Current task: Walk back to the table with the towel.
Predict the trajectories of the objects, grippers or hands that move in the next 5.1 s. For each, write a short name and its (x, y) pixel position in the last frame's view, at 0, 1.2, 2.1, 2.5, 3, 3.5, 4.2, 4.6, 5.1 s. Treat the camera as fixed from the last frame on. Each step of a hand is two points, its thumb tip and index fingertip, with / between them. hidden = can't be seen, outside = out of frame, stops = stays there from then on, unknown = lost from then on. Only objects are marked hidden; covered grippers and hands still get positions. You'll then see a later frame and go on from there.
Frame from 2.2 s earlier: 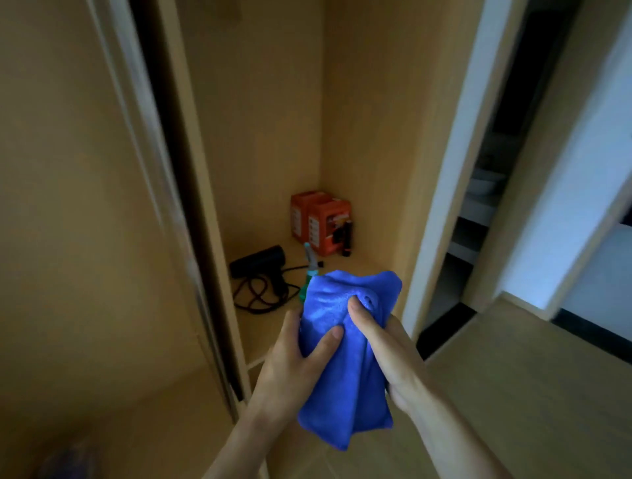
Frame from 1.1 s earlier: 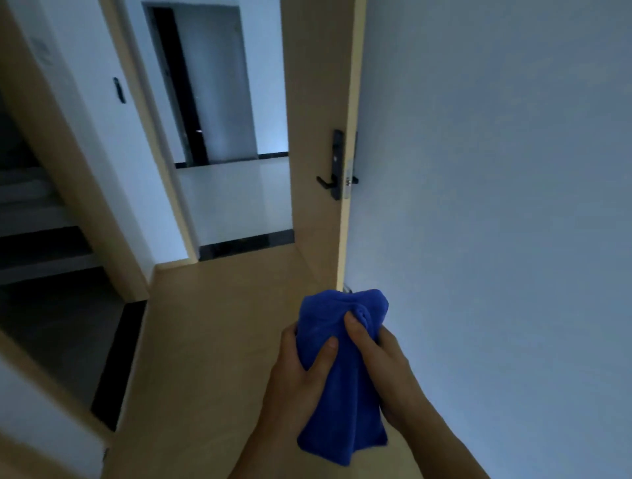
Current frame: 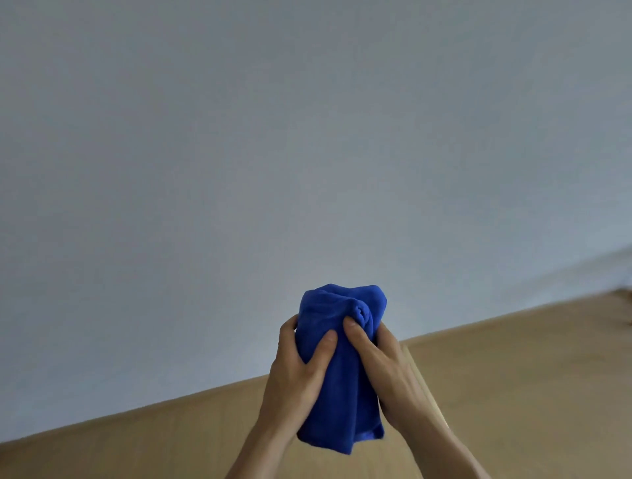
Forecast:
blue towel: (342, 363) (616, 302) outside outside outside outside outside outside outside
left hand: (328, 330)/(311, 315) (618, 274)/(596, 266) outside outside outside outside outside outside outside
right hand: (346, 319)/(338, 324) outside outside outside outside outside outside outside outside

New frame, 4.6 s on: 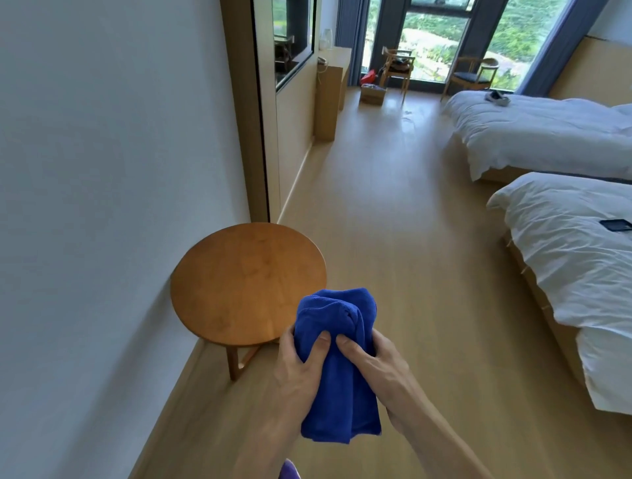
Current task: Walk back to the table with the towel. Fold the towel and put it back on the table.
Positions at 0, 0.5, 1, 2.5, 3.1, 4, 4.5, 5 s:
blue towel: (338, 365) (305, 267) (307, 224) (266, 253) (266, 256) (263, 272) (264, 274) (258, 270)
left hand: (326, 329)/(314, 323) (296, 247)/(283, 247) (294, 212)/(282, 222) (259, 253)/(252, 258) (251, 254)/(250, 256) (249, 279)/(243, 286) (245, 280)/(238, 282) (244, 281)/(242, 287)
right hand: (339, 333)/(338, 331) (303, 247)/(302, 251) (299, 210)/(301, 217) (259, 250)/(262, 252) (256, 256)/(257, 262) (257, 256)/(253, 253) (254, 263)/(253, 259) (242, 254)/(239, 254)

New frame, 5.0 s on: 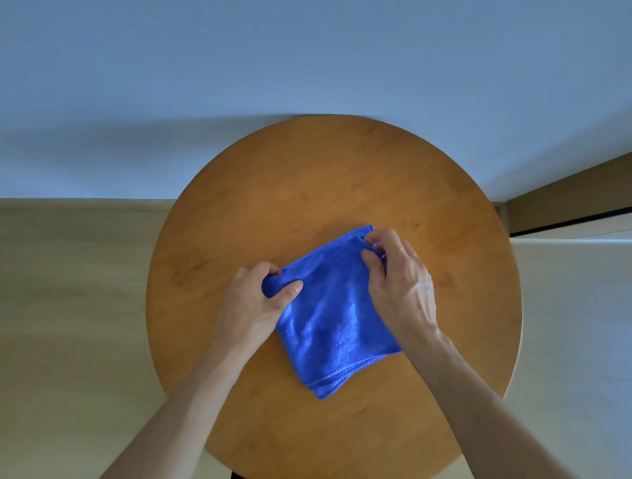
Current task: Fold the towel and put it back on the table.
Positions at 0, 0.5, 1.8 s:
left hand: (298, 281)/(286, 280) (289, 269)/(268, 292) (340, 344)/(305, 277)
right hand: (370, 250)/(368, 243) (360, 236)/(355, 232) (368, 300)/(388, 261)

